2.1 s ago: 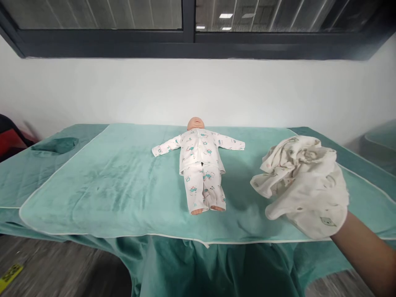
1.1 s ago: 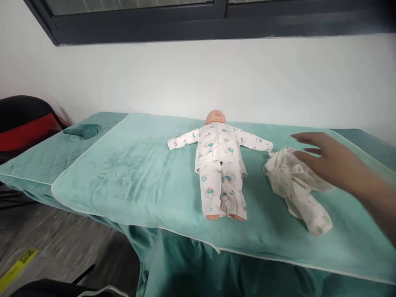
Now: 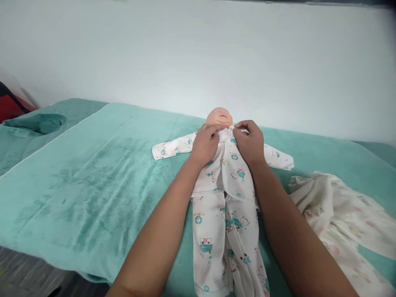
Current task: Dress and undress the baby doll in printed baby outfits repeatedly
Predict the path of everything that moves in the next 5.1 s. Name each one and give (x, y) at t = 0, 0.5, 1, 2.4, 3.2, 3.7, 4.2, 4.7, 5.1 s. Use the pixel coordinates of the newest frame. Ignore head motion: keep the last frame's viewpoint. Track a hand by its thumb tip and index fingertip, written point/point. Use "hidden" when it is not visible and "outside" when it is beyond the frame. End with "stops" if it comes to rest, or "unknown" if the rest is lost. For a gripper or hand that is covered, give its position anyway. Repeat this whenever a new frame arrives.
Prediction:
baby doll: (223, 163) (223, 163) (223, 163) (223, 163) (221, 159) (225, 162) (237, 157) (230, 157) (228, 156)
white baby shirt with teal print: (224, 162) (223, 164) (224, 167) (259, 167) (188, 163) (186, 169) (190, 166) stops
left hand: (216, 135)/(226, 131) (224, 144)/(228, 144) (227, 145)/(227, 144) (178, 142)/(177, 141) (187, 138)/(190, 136) (180, 138)/(184, 139) (176, 140)/(183, 134) (176, 139)/(179, 124) (176, 144)/(176, 143)
right hand: (237, 132)/(235, 128) (235, 145)/(232, 140) (235, 146)/(231, 145) (275, 146)/(277, 157) (202, 140)/(198, 134) (190, 149)/(191, 144) (208, 131)/(203, 125) (201, 134)/(197, 130) (235, 129)/(225, 126)

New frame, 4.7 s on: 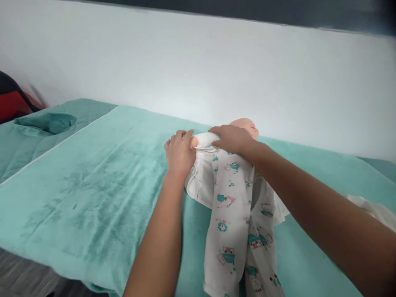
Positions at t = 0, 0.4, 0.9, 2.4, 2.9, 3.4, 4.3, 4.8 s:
baby doll: (240, 167) (237, 166) (239, 163) (219, 161) (214, 156) (225, 166) stops
white baby shirt with teal print: (201, 175) (201, 174) (277, 187) (280, 178) (270, 179) (290, 197) stops
white baby pants with teal print: (241, 221) (241, 221) (241, 221) (241, 221) (241, 221) (241, 221) (237, 231) (237, 233)
left hand: (189, 148)/(193, 132) (187, 152)/(187, 151) (213, 152)/(220, 140) (258, 155)/(257, 155) (252, 142)/(255, 140) (228, 143)/(225, 138) (234, 158)/(224, 162) (228, 160)/(219, 167)
right hand: (214, 144)/(209, 139) (248, 141)/(238, 137) (270, 161)/(261, 149) (278, 159)/(276, 151) (292, 159)/(296, 156) unknown

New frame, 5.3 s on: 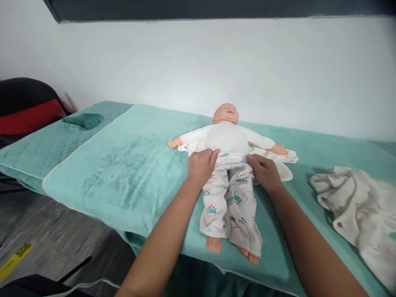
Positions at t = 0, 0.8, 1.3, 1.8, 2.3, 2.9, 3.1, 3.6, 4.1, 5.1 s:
white baby pants with teal print: (230, 198) (226, 203) (227, 202) (227, 207) (228, 206) (228, 207) (228, 209) (226, 229) (221, 251) (185, 181)
left hand: (217, 151)/(212, 160) (218, 179)/(212, 174) (222, 188)/(215, 176) (208, 199)/(209, 192) (226, 241)/(228, 199) (226, 242)/(227, 200) (218, 240)/(226, 211) (222, 267)/(239, 232) unknown
right hand: (247, 156)/(257, 169) (244, 183)/(249, 183) (246, 187)/(250, 184) (252, 206)/(254, 203) (235, 253)/(257, 200) (245, 237)/(249, 222) (247, 238)/(244, 221) (261, 284)/(240, 244) outside/(262, 286) (181, 152)/(174, 136)

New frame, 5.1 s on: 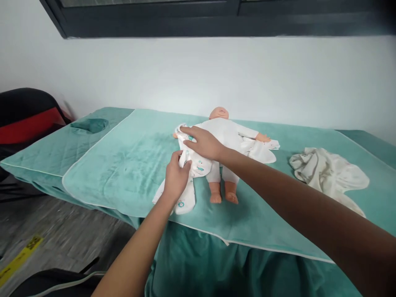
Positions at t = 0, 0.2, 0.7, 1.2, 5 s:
baby doll: (222, 142) (222, 142) (224, 145) (174, 129) (165, 127)
left hand: (187, 159)/(182, 152) (174, 159)/(171, 151) unknown
right hand: (186, 140)/(179, 129) (206, 128)/(204, 124) (223, 117)/(228, 118) unknown

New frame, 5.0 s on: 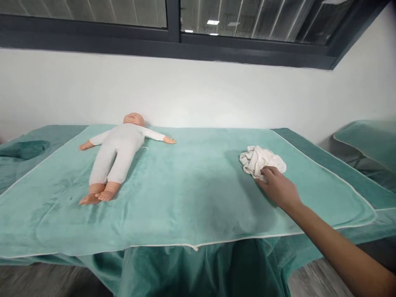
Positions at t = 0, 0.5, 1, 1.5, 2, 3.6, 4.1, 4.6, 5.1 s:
cream baby shirt with pale print: (261, 161) (241, 153) (206, 139) (191, 173) (188, 174) (197, 176) (194, 166) (194, 167) (190, 167)

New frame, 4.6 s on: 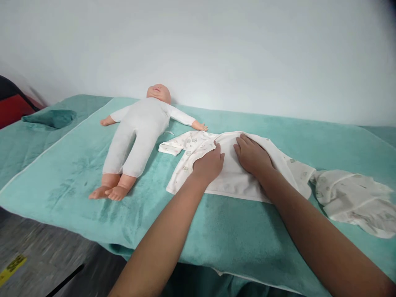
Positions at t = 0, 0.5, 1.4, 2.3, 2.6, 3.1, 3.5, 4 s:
left hand: (222, 155)/(220, 148) (195, 157)/(197, 139) (164, 154)/(175, 147) (181, 156)/(185, 147) (182, 154)/(186, 148) (187, 144)/(184, 147) (187, 141)/(184, 146) (184, 139)/(183, 145)
right hand: (236, 146)/(236, 140) (221, 160)/(223, 147) (205, 146)/(203, 144) (218, 150)/(219, 140) (257, 157)/(252, 149) (266, 205)/(263, 198) (271, 200)/(272, 204) (243, 213)/(244, 204)

